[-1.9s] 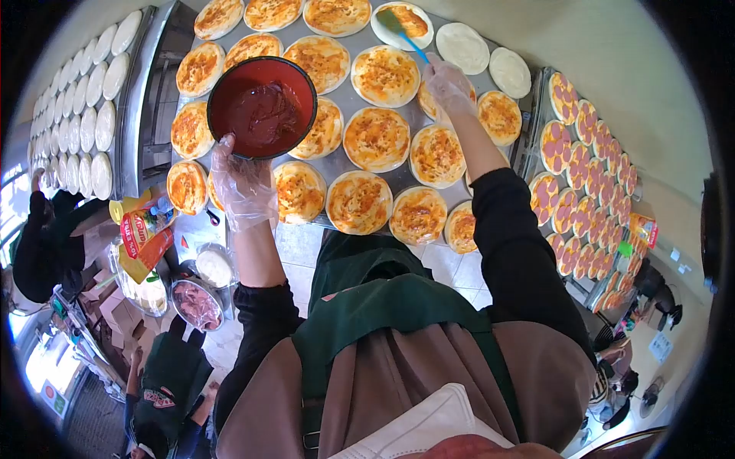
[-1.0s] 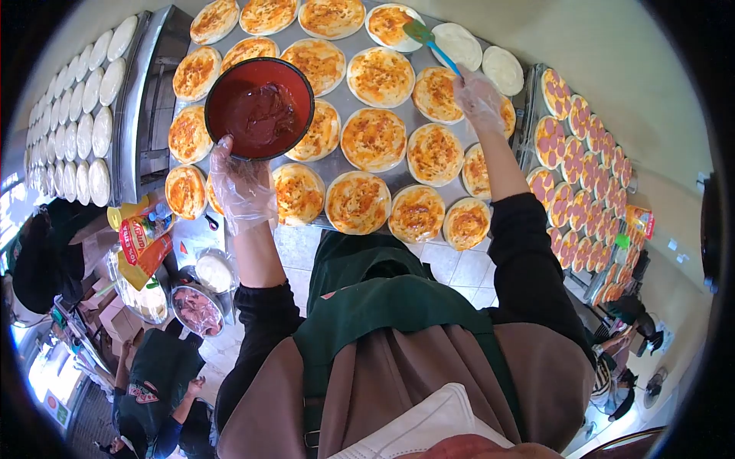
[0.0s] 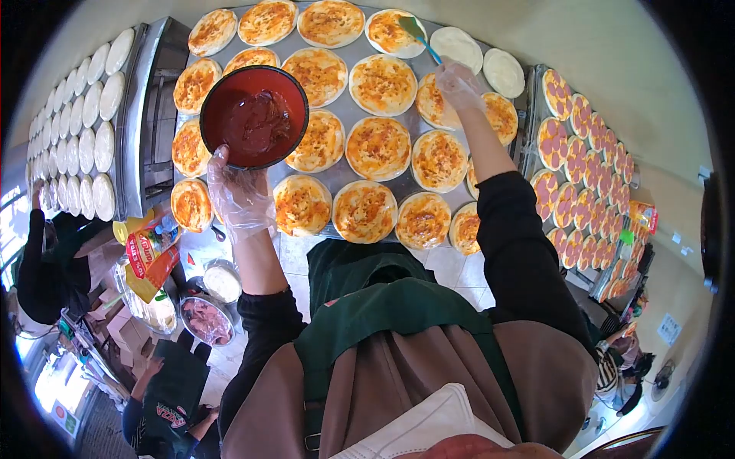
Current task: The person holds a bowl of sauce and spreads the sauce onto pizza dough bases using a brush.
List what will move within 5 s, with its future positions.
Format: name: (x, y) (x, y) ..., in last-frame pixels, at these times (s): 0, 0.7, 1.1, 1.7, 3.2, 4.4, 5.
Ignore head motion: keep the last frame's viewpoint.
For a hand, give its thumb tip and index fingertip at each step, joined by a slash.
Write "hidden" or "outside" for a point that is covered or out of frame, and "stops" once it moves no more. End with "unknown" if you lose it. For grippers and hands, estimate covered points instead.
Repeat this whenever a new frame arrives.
red and black sauce bowl: (255, 117) (250, 117) (242, 124) (237, 135) (255, 141) (358, 73) (437, 88)
blue-handled silicone spatula brush: (425, 42) (415, 37) (393, 41) (435, 38) (428, 60) (467, 77) (464, 119)
left hand: (222, 150)/(224, 125) (218, 150)/(219, 126) (211, 156)/(214, 131) (209, 172)/(210, 144) (226, 181)/(221, 150) (329, 82)/(328, 74) (432, 83)/(406, 60)
right hand: (441, 66)/(442, 63) (430, 58)/(428, 57) (421, 60)/(422, 58) (463, 60)/(461, 58) (453, 89)/(448, 88) (502, 122)/(492, 112) (498, 151)/(489, 135)

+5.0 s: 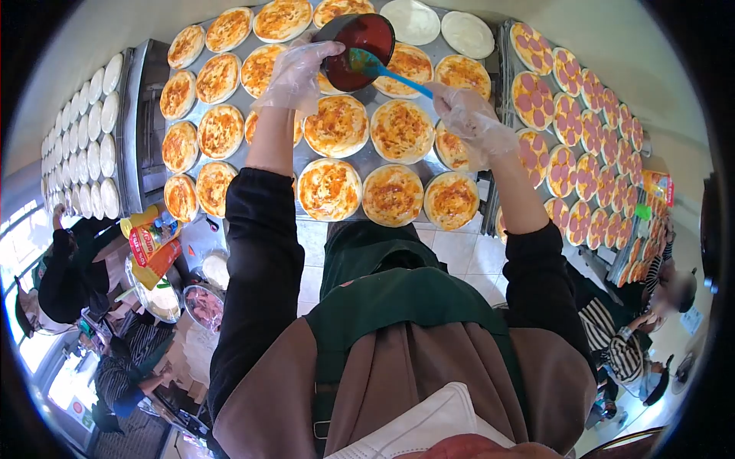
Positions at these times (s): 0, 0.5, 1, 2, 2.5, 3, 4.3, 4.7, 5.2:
red and black sauce bowl: (356, 52) (378, 31) (352, 25) (287, 100) (282, 98) (280, 98) (279, 105) stops
blue-handled silicone spatula brush: (393, 76) (411, 73) (444, 38) (429, 33) (421, 31) (399, 27) (410, 25) (416, 23) (433, 36)
left hand: (340, 47)/(325, 34) (356, 24)/(356, 23) (330, 18)/(332, 18) (251, 120)/(259, 104) (246, 119)/(250, 109) (244, 121)/(249, 109) (243, 131)/(247, 116) (245, 130)/(250, 116) (248, 127)/(254, 114)
right hand: (438, 101)/(428, 88) (445, 96)/(432, 90) (465, 67)/(457, 62) (444, 69)/(448, 60) (435, 63)/(439, 55) (420, 52)/(424, 51) (431, 45)/(433, 44) (448, 61)/(449, 55) (455, 61)/(453, 55)

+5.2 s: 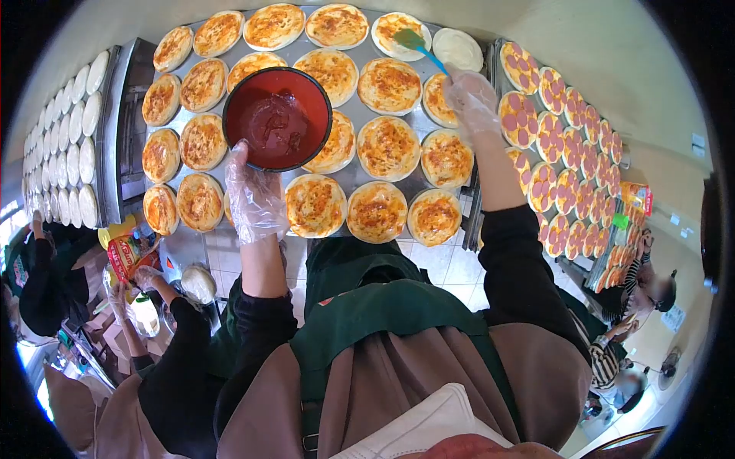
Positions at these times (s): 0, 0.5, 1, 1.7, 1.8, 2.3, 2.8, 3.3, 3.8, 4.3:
red and black sauce bowl: (277, 119) (281, 117) (278, 120) (289, 114) (290, 113) (294, 113) (293, 115) (294, 107) (340, 70) (392, 103)
blue-handled silicone spatula brush: (427, 54) (441, 48) (443, 53) (426, 66) (440, 59) (438, 50) (419, 57) (418, 64) (437, 93) (432, 118)
left hand: (240, 144)/(245, 128) (246, 141)/(247, 125) (241, 144)/(245, 128) (252, 137)/(255, 120) (252, 136)/(256, 120) (257, 135)/(259, 118) (257, 137)/(258, 122) (262, 128)/(263, 112) (301, 77)/(304, 65) (355, 82)/(355, 70)
right hand: (448, 81)/(445, 74) (481, 77)/(472, 66) (456, 81)/(457, 75) (453, 89)/(450, 84) (459, 86)/(457, 82) (456, 86)/(457, 82) (448, 86)/(448, 78) (442, 87)/(443, 75) (496, 146)/(488, 127) (496, 157)/(492, 140)

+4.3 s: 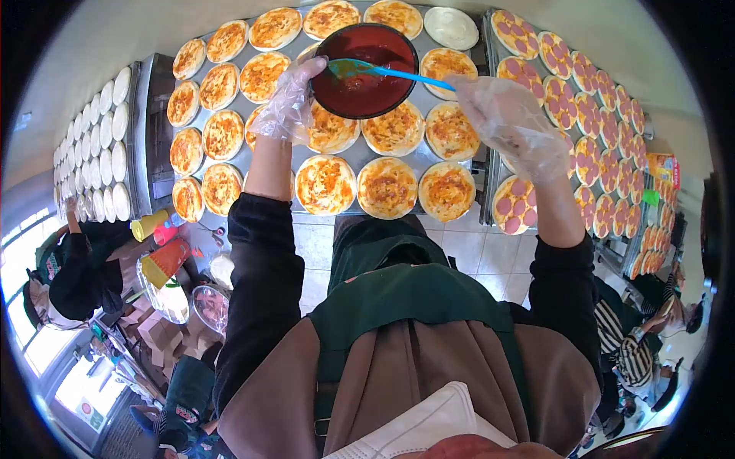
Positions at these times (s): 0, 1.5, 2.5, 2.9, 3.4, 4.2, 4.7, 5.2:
red and black sauce bowl: (364, 71) (397, 64) (404, 42) (393, 24) (341, 44) (282, 102) stops
blue-handled silicone spatula brush: (393, 73) (430, 86) (421, 89) (438, 64) (470, 37) (447, 46) (467, 34) (466, 29)
left hand: (323, 57)/(329, 49) (379, 53)/(365, 41) (376, 40)/(375, 35) (363, 26)/(369, 23) (307, 51)/(317, 45) (245, 122)/(257, 107) stops
right hand: (467, 100)/(459, 84) (476, 122)/(472, 110) (452, 117)/(437, 121) (460, 104)/(449, 96) (475, 63)/(476, 62) (459, 84)/(464, 70) (467, 80)/(478, 62) (474, 55)/(478, 57)

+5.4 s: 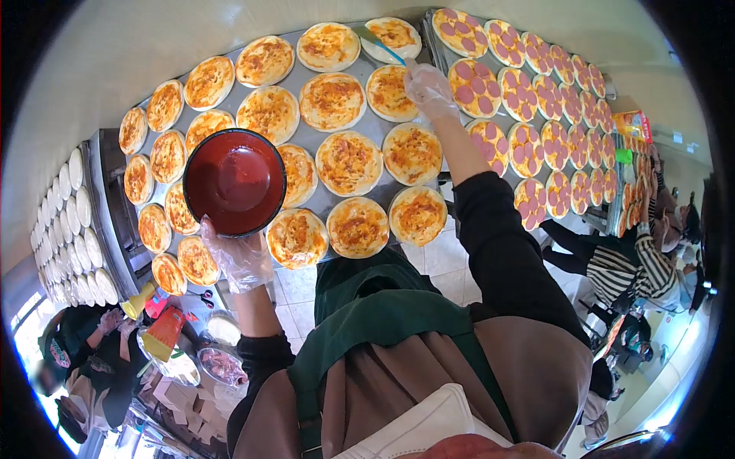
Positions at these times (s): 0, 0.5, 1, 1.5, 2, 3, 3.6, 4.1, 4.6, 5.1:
red and black sauce bowl: (235, 182) (238, 184) (238, 187) (235, 192) (233, 196) (228, 199) (223, 203) stops
blue-handled silicone spatula brush: (382, 47) (389, 46) (404, 64) (411, 68) (419, 57) (393, 52) (418, 57) (422, 61) (412, 67) (404, 38)
left hand: (202, 221)/(209, 193) (204, 221)/(212, 193) (204, 224)/(212, 197) (203, 229)/(212, 201) (201, 234)/(207, 205) (196, 237)/(205, 210) stops
right hand: (408, 74)/(410, 65) (414, 71)/(414, 62) (439, 83)/(432, 78) (445, 93)/(440, 79) (444, 78)/(438, 72) (415, 88)/(416, 77) (443, 83)/(447, 79) (440, 103)/(439, 89) (426, 97)/(423, 88) (422, 81)/(416, 66)

